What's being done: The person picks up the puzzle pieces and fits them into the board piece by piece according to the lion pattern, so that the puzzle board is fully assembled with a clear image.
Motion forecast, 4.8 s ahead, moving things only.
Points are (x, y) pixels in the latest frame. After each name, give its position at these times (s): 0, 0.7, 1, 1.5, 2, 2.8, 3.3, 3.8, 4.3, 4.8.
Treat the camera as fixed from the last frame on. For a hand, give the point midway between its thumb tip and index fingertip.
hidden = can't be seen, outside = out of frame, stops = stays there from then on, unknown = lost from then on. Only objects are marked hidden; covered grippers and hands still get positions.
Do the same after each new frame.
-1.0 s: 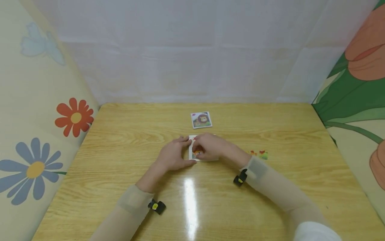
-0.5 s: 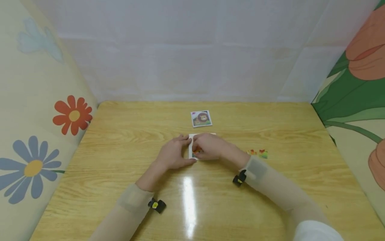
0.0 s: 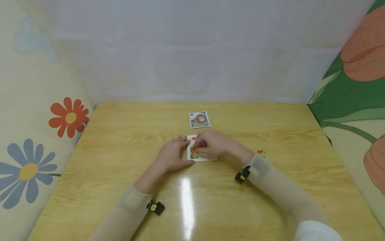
orange puzzle piece with pale tab: (251, 153) (251, 153) (251, 153) (249, 153) (249, 154) (223, 145) (204, 154) stops
right hand: (184, 148) (222, 137) (229, 142) (234, 153) (236, 155) (210, 147) (193, 154) (191, 155) (189, 156) (193, 149)

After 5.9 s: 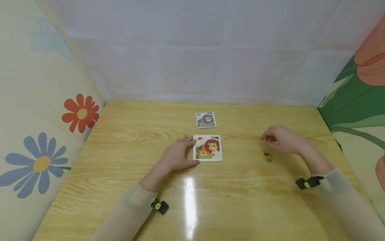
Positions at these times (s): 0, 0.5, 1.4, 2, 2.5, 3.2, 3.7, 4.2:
green and red puzzle piece: (268, 157) (267, 157) (266, 157) (262, 159) (252, 152) (219, 152) (217, 154) hidden
right hand: (249, 142) (252, 157) (250, 158) (247, 159) (237, 152) (205, 153) (202, 154) unknown

